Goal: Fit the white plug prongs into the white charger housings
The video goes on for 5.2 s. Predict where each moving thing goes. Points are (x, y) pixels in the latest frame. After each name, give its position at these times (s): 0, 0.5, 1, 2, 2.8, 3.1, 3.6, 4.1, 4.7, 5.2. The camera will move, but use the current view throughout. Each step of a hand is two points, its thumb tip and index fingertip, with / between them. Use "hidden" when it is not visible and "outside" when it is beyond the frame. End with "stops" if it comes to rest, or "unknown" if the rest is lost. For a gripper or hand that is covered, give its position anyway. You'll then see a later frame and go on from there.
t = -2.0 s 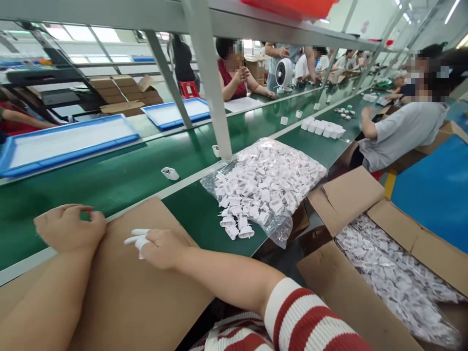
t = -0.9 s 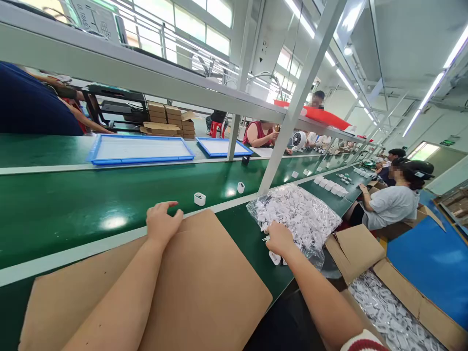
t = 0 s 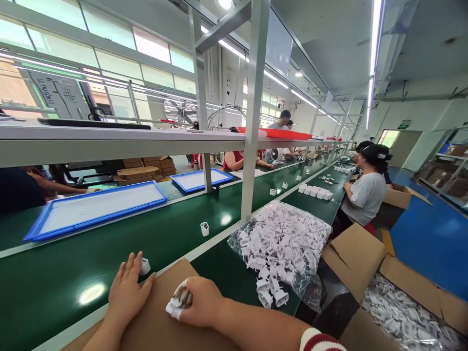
white charger housing: (144, 266) (138, 268) (164, 333) outside outside (15, 334) outside stops
white plug prong cap: (175, 308) (184, 303) (167, 296) outside outside outside outside stops
white charger housing: (205, 229) (205, 229) (205, 229) (205, 229) (205, 229) (205, 229) (77, 291) (163, 288) (191, 313) (185, 323)
white plug prong cap: hidden hidden hidden hidden hidden hidden (253, 280) (226, 288) (184, 303) (158, 342)
left hand: (154, 271)/(141, 250) (147, 265)/(138, 263) (179, 325)/(174, 316) (173, 336)/(166, 338) (164, 334)/(164, 333) (56, 311)/(56, 309) (84, 289)/(57, 294) (156, 307)/(159, 295) (174, 342)/(170, 334) (174, 340)/(169, 342)
right hand: (171, 319)/(173, 298) (171, 334)/(166, 306) (178, 286)/(177, 286) (174, 324)/(154, 340) (201, 319)/(189, 292) (262, 286)/(253, 287) (259, 284)/(252, 282) (222, 291)/(224, 279) (179, 308)/(180, 291) (174, 330)/(149, 346)

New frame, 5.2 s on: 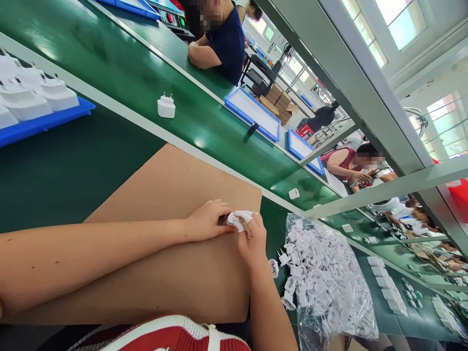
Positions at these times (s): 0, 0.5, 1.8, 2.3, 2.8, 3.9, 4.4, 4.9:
white charger housing: (228, 219) (228, 220) hidden (279, 172) stops
white plug prong cap: (235, 219) (235, 219) hidden (280, 163) stops
white charger housing: (294, 193) (294, 193) (294, 193) (294, 193) (285, 187) (238, 220) (229, 218) (233, 220)
white plug prong cap: hidden hidden (246, 229) (247, 228) (248, 228) (248, 222) (239, 219) (240, 219)
right hand: (243, 225)/(233, 215) (244, 227)/(232, 215) (232, 231)/(242, 217) unknown

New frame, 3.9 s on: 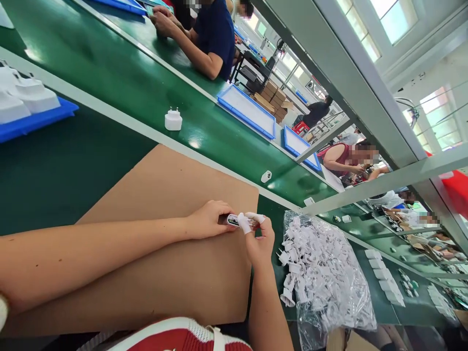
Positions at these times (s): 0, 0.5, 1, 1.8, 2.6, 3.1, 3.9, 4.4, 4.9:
white charger housing: (233, 220) (224, 219) (228, 220) (221, 148) (195, 136) stops
white plug prong cap: (244, 221) (234, 219) (236, 219) (223, 142) (197, 129) stops
white charger housing: (266, 176) (266, 176) (266, 176) (266, 176) (252, 196) (236, 228) (233, 226) (231, 226) (225, 224)
white plug prong cap: hidden hidden hidden hidden (275, 245) (248, 222) (246, 222) (242, 222) (235, 223)
left hand: (237, 227)/(237, 222) (236, 228)/(230, 225) (236, 227)/(228, 225) (225, 152)/(218, 145) (250, 198)/(248, 194) (236, 235)/(234, 227) (234, 233)/(235, 227) (234, 232)/(232, 229) (234, 232)/(228, 231)
right hand: (244, 220)/(246, 215) (242, 222)/(234, 214) (243, 228)/(235, 221) (283, 265)/(279, 254) (278, 244)/(275, 238) (247, 219)/(251, 210) (246, 222)/(250, 213) (247, 224)/(245, 218) (246, 230)/(234, 220)

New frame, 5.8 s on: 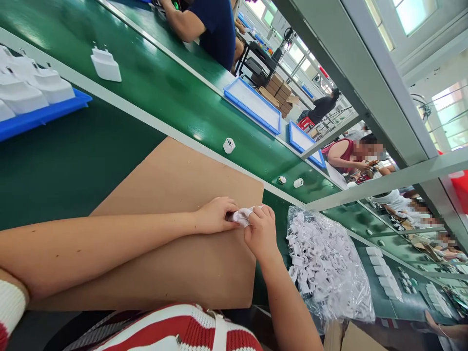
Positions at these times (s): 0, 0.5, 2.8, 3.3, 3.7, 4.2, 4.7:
white charger housing: (233, 216) (243, 181) (172, 111) stops
white plug prong cap: (241, 215) (256, 181) hidden (180, 105) stops
white charger housing: (229, 145) (229, 145) (288, 200) (281, 215) (243, 215) (239, 216) (231, 211)
white plug prong cap: hidden hidden hidden hidden (312, 250) (277, 242) (241, 226)
white charger housing: (298, 182) (298, 182) (262, 190) (257, 199) stops
small green circuit board: (282, 179) (282, 179) (395, 278) (384, 273) (384, 273) (384, 273) hidden
left hand: (241, 224)/(236, 223) (248, 189)/(246, 186) (268, 197)/(257, 186) (263, 206)/(253, 192) (234, 216)/(233, 201) (233, 221)/(231, 212) (231, 219)/(230, 211)
right hand: (252, 223)/(242, 220) (255, 224)/(266, 206) (384, 279)/(393, 279) (299, 261)/(295, 256) (299, 245)/(295, 240) (262, 236)/(261, 220) (245, 230)/(244, 220)

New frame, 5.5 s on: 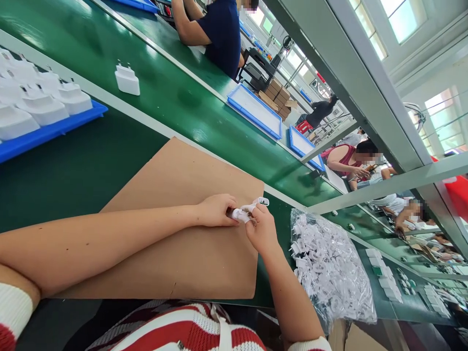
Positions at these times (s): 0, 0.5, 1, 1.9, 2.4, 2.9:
white charger housing: (234, 214) (246, 217) (254, 165) (215, 133) stops
white plug prong cap: (241, 214) (251, 218) (257, 161) (218, 127) stops
white charger housing: (262, 202) (262, 202) (262, 202) (263, 204) (245, 224) (244, 224)
white plug prong cap: hidden hidden hidden (276, 237) (268, 231) (254, 225)
left hand: (240, 223)/(234, 220) (244, 224)/(235, 221) (244, 167)/(238, 163) (267, 213)/(258, 208) (251, 236)/(249, 226) (251, 234)/(247, 229)
right hand: (251, 220)/(241, 213) (246, 220)/(240, 215) (295, 250)/(298, 246) (281, 238)/(277, 226) (267, 226)/(268, 218) (262, 231)/(252, 225)

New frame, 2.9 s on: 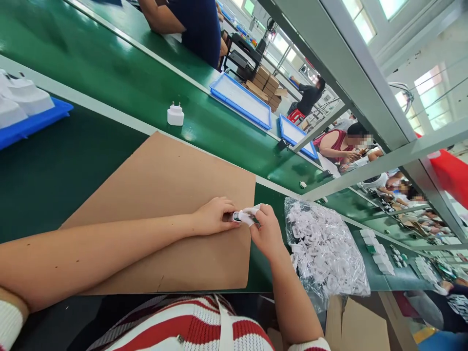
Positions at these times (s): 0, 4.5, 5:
small green circuit board: (303, 184) hidden (389, 275)

